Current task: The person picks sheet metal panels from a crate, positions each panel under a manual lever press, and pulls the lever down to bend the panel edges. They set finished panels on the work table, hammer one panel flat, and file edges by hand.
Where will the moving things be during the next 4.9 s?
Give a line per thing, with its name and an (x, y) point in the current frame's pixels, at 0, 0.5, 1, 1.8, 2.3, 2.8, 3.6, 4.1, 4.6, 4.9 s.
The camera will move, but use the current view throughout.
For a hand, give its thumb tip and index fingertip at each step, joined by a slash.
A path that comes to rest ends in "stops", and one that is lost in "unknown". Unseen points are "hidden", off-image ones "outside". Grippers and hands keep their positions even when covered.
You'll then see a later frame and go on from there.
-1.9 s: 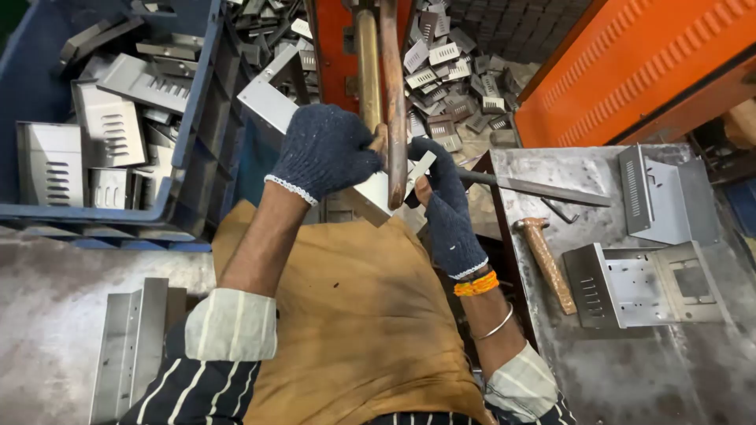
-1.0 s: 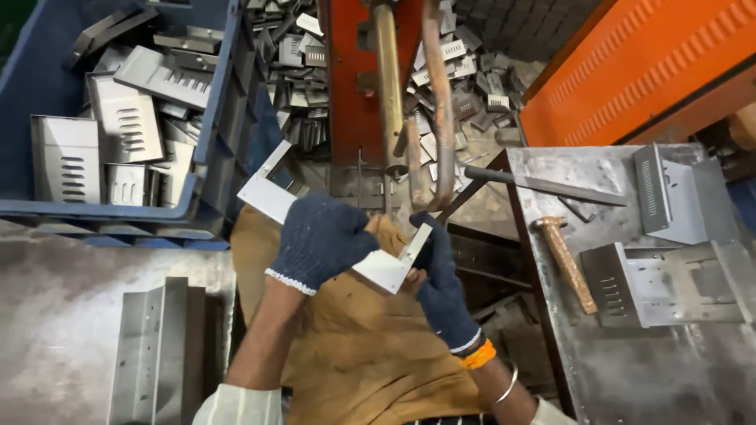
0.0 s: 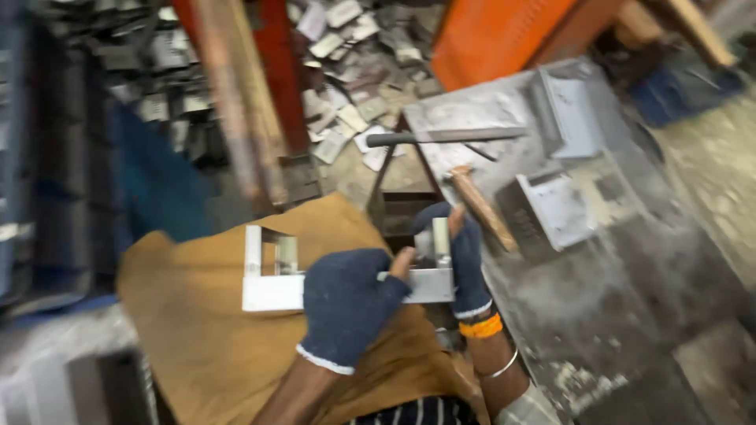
grey bent sheet metal chassis: (348, 269) (603, 180) (586, 185) hidden hidden hidden (536, 208) stops
grey bent sheet metal chassis: (41, 392) hidden hidden outside outside outside outside (12, 423) (348, 135) (362, 156)
small louvered metal panel: outside outside outside outside outside outside outside outside (102, 304) (204, 278)
left hand: (412, 255)/(392, 281) (536, 280)/(542, 241) (494, 265)/(495, 238) outside outside outside outside outside (115, 287)/(135, 267) (203, 264)/(233, 251)
right hand: (458, 210)/(423, 228) (658, 198)/(638, 218) (563, 205)/(568, 215) (187, 406)/(201, 393) outside (126, 372)/(99, 355) (132, 378)/(123, 332) (188, 388)/(198, 335) (415, 361)/(406, 311) (404, 184)/(394, 160)

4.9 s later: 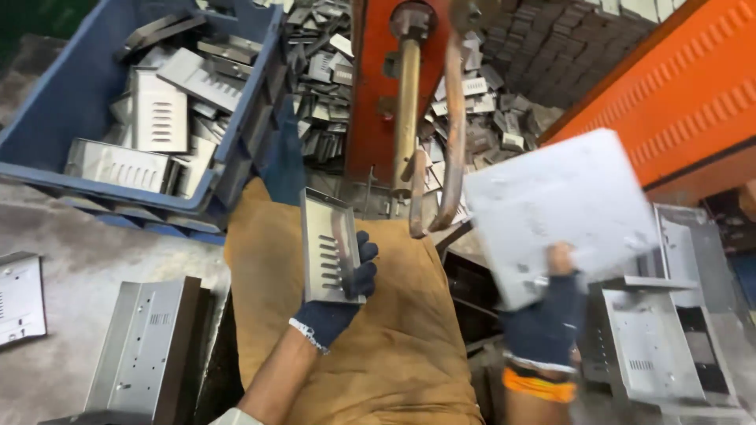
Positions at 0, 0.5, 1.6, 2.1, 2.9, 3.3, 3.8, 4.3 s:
grey bent sheet metal chassis: (561, 216) (473, 219) (480, 223) (473, 219) (478, 167) (485, 163) (479, 157) (478, 152)
small louvered metal panel: (331, 248) (357, 268) (392, 248) (389, 247) (400, 198) (406, 182) (404, 175) (401, 172)
left hand: (333, 237)/(360, 238) (351, 245)/(372, 242) (368, 201)/(396, 206) (365, 207)/(403, 202) (432, 262)/(381, 170) (431, 255)/(388, 153) (425, 244)/(382, 150) (425, 242)/(381, 148)
right hand: (564, 251)/(550, 228) (486, 255)/(466, 236) (465, 267)/(463, 249) (466, 265)/(470, 245) (475, 207)/(477, 187) (480, 202)/(469, 187) (473, 195)/(470, 179) (470, 194)/(466, 183)

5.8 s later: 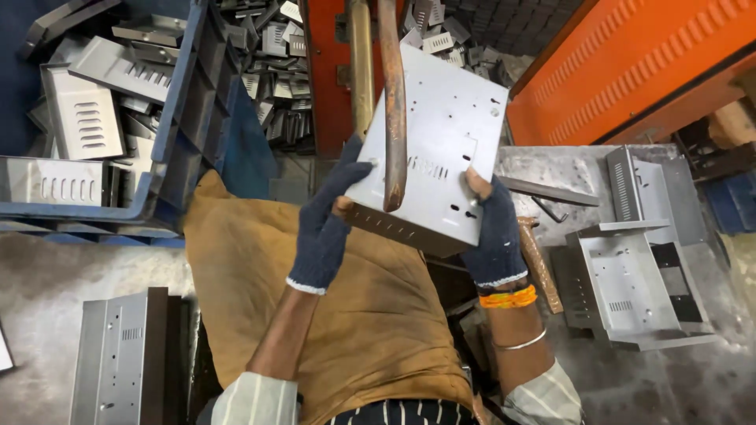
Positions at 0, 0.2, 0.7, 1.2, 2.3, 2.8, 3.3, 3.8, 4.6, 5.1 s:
grey bent sheet metal chassis: (431, 144) (437, 143) (441, 129) (438, 120) (403, 124) (374, 119) (339, 133) (400, 191) (410, 229) (418, 223)
small louvered metal panel: (402, 230) (413, 228) (416, 226) (426, 213) hidden hidden hidden (366, 237) (357, 211) (364, 205)
left hand: (350, 196)/(365, 164) (358, 197)/(374, 178) (361, 196)/(373, 185) (373, 200)/(374, 171) (340, 227)/(332, 180) (309, 223)/(301, 183) (281, 222)/(274, 189) (342, 204)/(317, 189) (351, 186)/(347, 157) (358, 178)/(354, 153)
right hand: (470, 174)/(451, 161) (481, 167)/(466, 149) (475, 167)/(471, 134) (483, 150)/(466, 127) (452, 149)/(446, 116) (424, 147)/(408, 126) (387, 154)/(393, 129) (444, 203)/(456, 181) (408, 182)/(418, 203) (413, 178)/(425, 198)

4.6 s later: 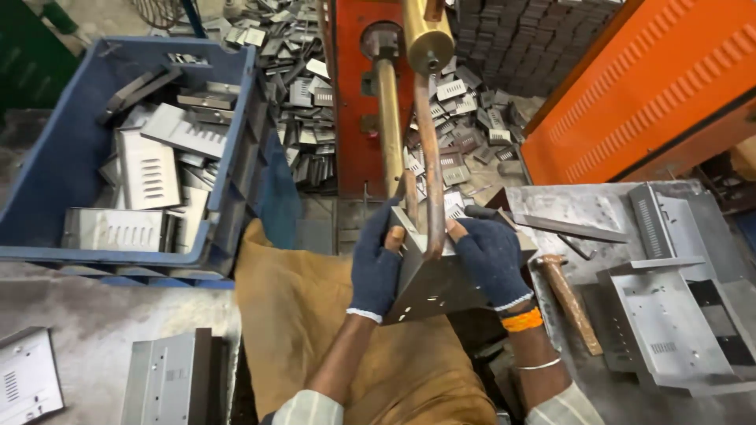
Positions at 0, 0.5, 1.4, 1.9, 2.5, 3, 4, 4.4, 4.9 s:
grey bent sheet metal chassis: (455, 266) (462, 260) (480, 223) (496, 215) (496, 212) (496, 220) (492, 203) (497, 233) (479, 293)
small louvered metal panel: (404, 250) (409, 244) (409, 231) (415, 237) (414, 233) (413, 234) (412, 224) (413, 255) (391, 298)
left hand: (400, 228)/(393, 202) (403, 220)/(398, 198) (427, 244)/(400, 187) (430, 253)/(403, 185) (429, 251)/(404, 185) (427, 252)/(408, 187) (426, 235)/(410, 176) (364, 244)/(397, 193) (400, 313)/(380, 236)
right hand: (451, 222)/(460, 241) (456, 219)/(466, 237) (452, 201)/(463, 217) (455, 209)/(478, 228) (454, 214)/(475, 226) (456, 215)/(478, 227) (451, 203)/(471, 219) (453, 228)/(477, 243) (433, 278)/(455, 302)

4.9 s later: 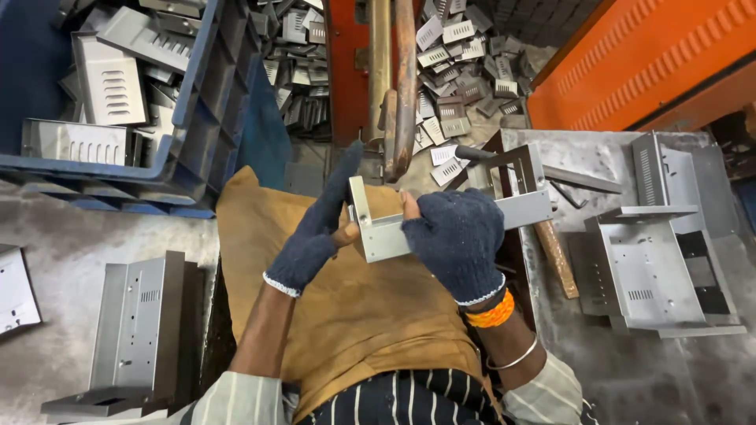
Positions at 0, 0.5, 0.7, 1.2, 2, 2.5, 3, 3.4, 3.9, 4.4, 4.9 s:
grey bent sheet metal chassis: (451, 216) (443, 234) (371, 238) (347, 211) (330, 115) (332, 115) (346, 105) (347, 118) (487, 267) (708, 275) (692, 275)
small louvered metal panel: (357, 216) (360, 223) (371, 234) (413, 226) (423, 157) (423, 157) (430, 142) (438, 154) (590, 296) (637, 252) (628, 244)
left hand: (362, 229)/(353, 153) (286, 193)/(326, 161) (273, 227)/(309, 231) (341, 192)/(325, 224) (387, 126)/(366, 136) (385, 139)/(364, 138) (399, 111)/(370, 126) (401, 128)/(372, 141) (551, 283)/(537, 273) (578, 272)/(583, 267) (540, 260)/(548, 252)
right hand: (403, 198)/(425, 224) (425, 203)/(432, 236) (450, 225)/(439, 239) (481, 198)/(486, 177) (404, 180)/(430, 116) (408, 175)/(429, 123) (450, 134)/(446, 95) (474, 144)/(447, 118) (635, 248)/(602, 263) (640, 256)/(667, 252) (636, 248)/(670, 245)

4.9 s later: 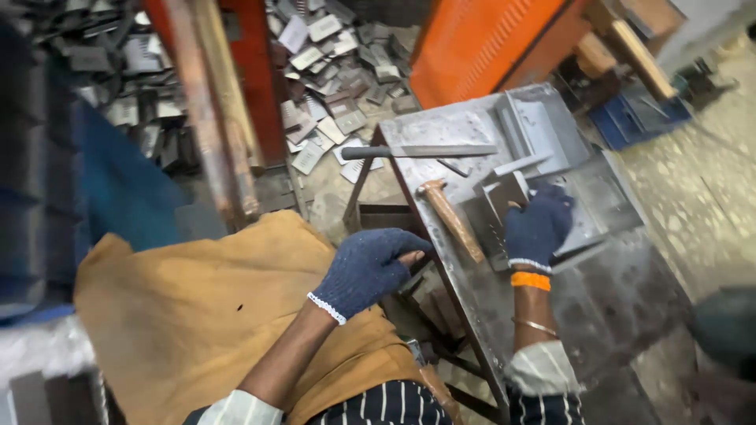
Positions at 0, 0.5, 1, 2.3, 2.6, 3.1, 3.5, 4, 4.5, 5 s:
grey bent sheet metal chassis: (565, 213) (518, 213) stops
grey bent sheet metal chassis: outside outside outside (59, 277) (33, 220) (425, 102) (300, 177) (311, 186) (317, 184) (295, 152)
small louvered metal panel: (506, 203) (517, 219) stops
small louvered metal panel: outside outside outside outside outside (89, 243) (203, 242) (250, 258) (247, 241) (227, 213)
left hand: (417, 256)/(423, 245) (108, 341)/(110, 323) outside outside outside (54, 240)/(105, 198) (191, 248)/(239, 231) (217, 256)/(257, 267) (215, 235)/(264, 216) (291, 269)/(210, 199)
right hand: (513, 204)/(537, 194) (176, 354)/(174, 350) outside (118, 314)/(152, 279) (68, 303)/(111, 269) (360, 194)/(359, 176) (324, 205)/(315, 192) (310, 243)/(318, 218) (312, 244)/(323, 217) (304, 204)/(306, 175)

